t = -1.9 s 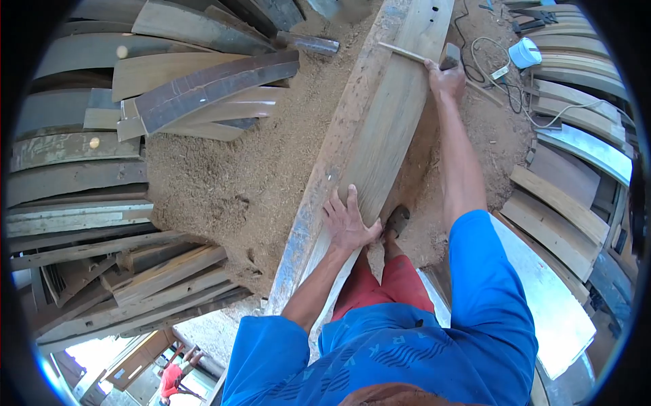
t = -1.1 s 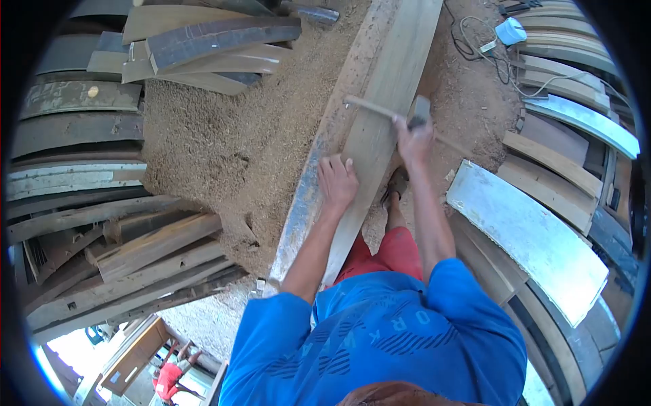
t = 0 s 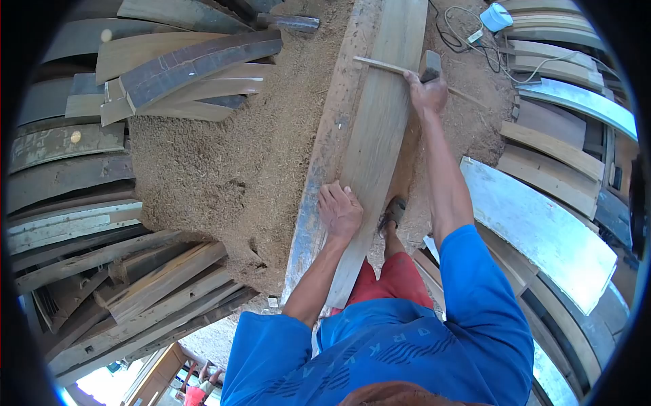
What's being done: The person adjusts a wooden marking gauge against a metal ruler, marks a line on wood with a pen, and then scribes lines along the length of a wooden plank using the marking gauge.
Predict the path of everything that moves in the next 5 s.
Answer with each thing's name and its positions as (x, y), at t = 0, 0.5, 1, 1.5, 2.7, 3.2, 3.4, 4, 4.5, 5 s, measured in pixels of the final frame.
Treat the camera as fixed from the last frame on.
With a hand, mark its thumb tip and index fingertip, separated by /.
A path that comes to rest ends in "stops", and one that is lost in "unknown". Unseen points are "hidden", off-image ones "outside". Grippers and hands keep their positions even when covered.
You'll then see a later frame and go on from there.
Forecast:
wooden marking gauge: (430, 70) (407, 174) (406, 173) (420, 115) (389, 206) (381, 242) (378, 246) (384, 229) (402, 182) (413, 131)
left hand: (347, 189)/(337, 184) (348, 190)/(337, 185) (348, 190)/(338, 187) (347, 187)/(337, 183) (314, 280)/(309, 278) stops
right hand: (406, 74)/(427, 68) (383, 173)/(408, 161) (382, 171)/(409, 160) (395, 124)/(418, 118) (365, 214)/(389, 197) (355, 241)/(372, 249) (354, 247)/(373, 250) (359, 229)/(374, 240) (372, 187)/(394, 185) (387, 139)/(409, 131)

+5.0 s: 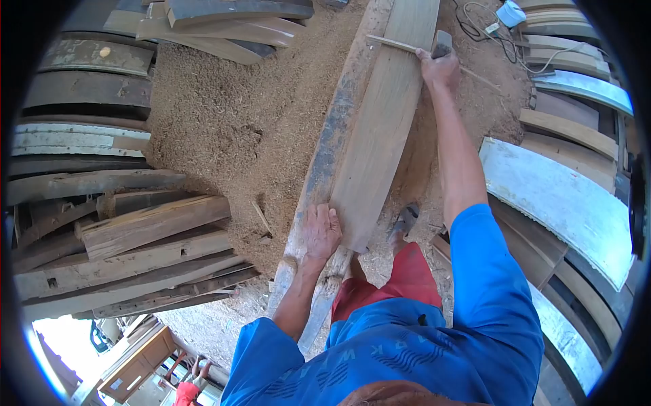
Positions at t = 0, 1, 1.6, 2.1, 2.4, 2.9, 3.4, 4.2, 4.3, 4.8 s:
wooden marking gauge: (441, 48) (384, 236) (382, 243) (376, 253) (388, 225) (404, 193) (402, 196) (422, 126) (425, 116) (434, 89)
left hand: (333, 210)/(328, 212) (330, 246)/(321, 220) (333, 241)/(320, 215) (333, 239)/(318, 214) (333, 239)/(319, 214) (331, 240)/(318, 216) (330, 240)/(318, 215) (339, 205)/(330, 205) stops
right hand: (418, 52)/(437, 50) (361, 238)/(390, 222) (357, 243)/(383, 232) (352, 252)/(377, 241) (362, 232)/(387, 222) (375, 197)/(396, 197) (373, 194)/(390, 206) (392, 126)/(416, 134) (397, 119)/(419, 126) (407, 95)/(434, 89)

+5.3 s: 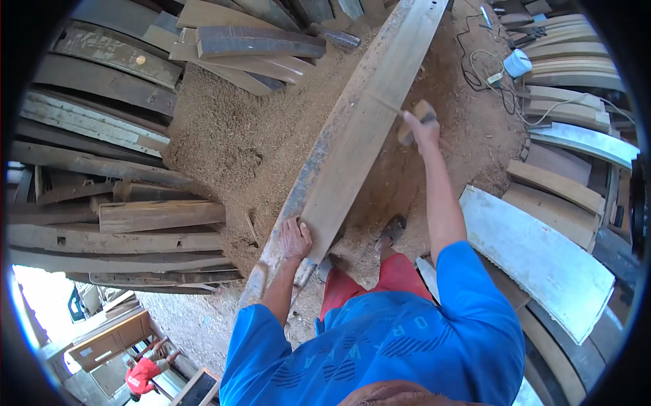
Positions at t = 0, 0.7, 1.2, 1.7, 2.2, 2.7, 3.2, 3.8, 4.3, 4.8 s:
wooden marking gauge: (417, 119) (474, 231) (499, 171) (513, 140) (512, 84) (507, 77) (511, 94) (509, 69) (514, 72) (527, 24)
long wooden plank with lock holes: (368, 127) (368, 127) (368, 127) (431, 4) outside outside (409, 2) (400, 14) (397, 17) outside
left hand: (303, 226)/(297, 219) (362, 190)/(335, 170) (415, 94)/(394, 62) (419, 64)/(409, 35) (403, 46)/(389, 27) (416, 2)/outside (397, 12)/(389, 10) (384, 8)/(377, 22) (390, 10)/(372, 21) outside
right hand: (404, 115)/(416, 112) (465, 232)/(472, 235) (491, 161)/(496, 167) (508, 131)/(512, 141) (506, 77)/(513, 87) (500, 71)/(508, 81) (505, 85)/(511, 99) (502, 60)/(507, 70) (509, 64)/(514, 74) (523, 19)/(526, 28)

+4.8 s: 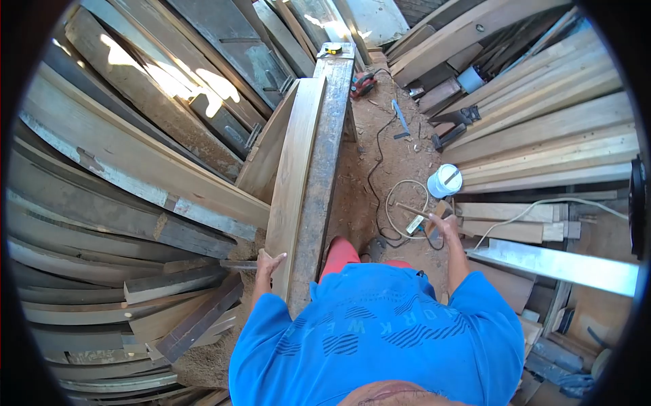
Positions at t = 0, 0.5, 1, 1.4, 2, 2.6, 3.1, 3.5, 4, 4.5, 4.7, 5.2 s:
wooden marking gauge: (437, 217) (417, 146) (397, 105) (373, 67) (339, 77) (335, 77) (360, 81) (354, 98) (328, 89) (346, 56) (357, 35) (360, 40)
long wooden plank with lock holes: (288, 208) (296, 143) (289, 169) (291, 168) (286, 239) (308, 188) (339, 197) (356, 218) (358, 164) (391, 44) (398, 41) (404, 38)
left hand: (285, 256)/(263, 251) (306, 182)/(279, 160) (315, 174)/(290, 149) (325, 143)/(295, 128) (330, 131)/(298, 123) (353, 128)/(359, 148) (370, 111)/(371, 121) (387, 115)/(388, 123) (382, 96)/(377, 103) (409, 61)/(385, 66) (414, 61)/(385, 62) (418, 66)/(388, 70)
right hand: (430, 218)/(436, 222) (409, 146)/(416, 148) (391, 105)/(398, 108) (369, 68)/(371, 69) (333, 76)/(339, 78) (335, 78)/(335, 81) (364, 80)/(361, 90) (355, 96)/(352, 105) (335, 89)/(332, 96) (368, 55)/(343, 66) (377, 35)/(355, 46) (381, 39)/(362, 48)

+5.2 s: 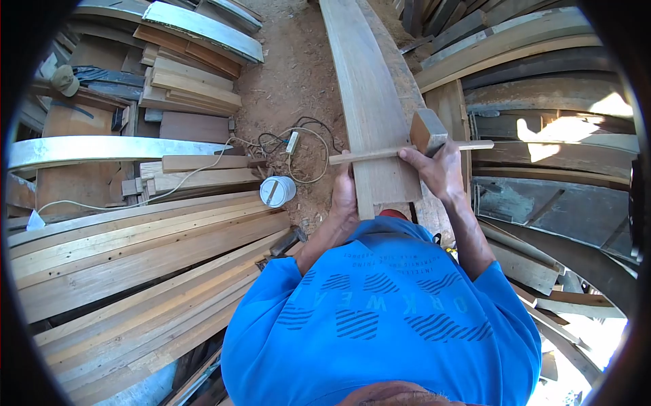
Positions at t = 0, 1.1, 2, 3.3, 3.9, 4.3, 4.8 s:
wooden marking gauge: (427, 138) (434, 177) (487, 69) (512, 73) (402, 83) (382, 54) (355, 59)
long wooden plank with lock holes: (368, 96) (366, 92) (367, 26) outside (340, 66) (345, 80) (324, 88)
left hand: (340, 149)/(377, 146) (340, 149)/(373, 147) (268, 62)/(366, 35) (242, 20)/outside (325, 138)/(352, 132) (327, 148)/(350, 144) (310, 167)/(328, 164)
right hand: (403, 153)/(419, 136) (407, 193)/(428, 171) (476, 66)/(470, 64) (500, 68)/(497, 61) (377, 97)/(391, 86) (363, 66)/(382, 61) (336, 68)/(352, 60)

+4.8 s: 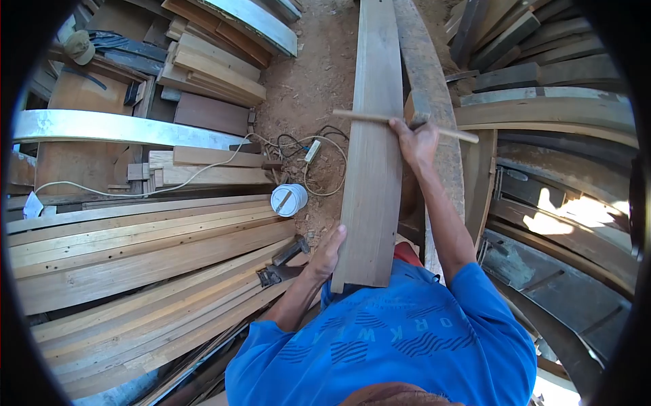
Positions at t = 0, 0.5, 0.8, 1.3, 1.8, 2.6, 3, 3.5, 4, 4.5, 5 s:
wooden marking gauge: (417, 115) (382, 109) (367, 76) (347, 85) (358, 49) (373, 29) (368, 34) (358, 13) (358, 10) (354, 12) outside
long wooden plank with lock holes: (373, 137) (344, 120) (330, 111) (316, 101) (325, 88) (341, 64) (339, 59) (328, 47) (332, 48) (329, 35) (332, 31)
left hand: (342, 227)/(359, 222) (312, 215)/(329, 216) (291, 213)/(304, 217) (280, 178)/(292, 181) (283, 178)/(291, 185) (299, 137)/(313, 148) (312, 111)/(318, 125) (289, 92)/(303, 106) (288, 99)/(294, 115) (292, 78)/(299, 92) (290, 75)/(300, 89)
right hand: (394, 121)/(412, 113) (362, 116)/(387, 100) (346, 83)/(370, 72) (329, 91)/(350, 78) (340, 55)/(360, 46) (356, 31)/(373, 25) (353, 37)/(375, 30) (344, 17)/(360, 12) (343, 13)/(360, 9) (340, 13)/(358, 9) outside

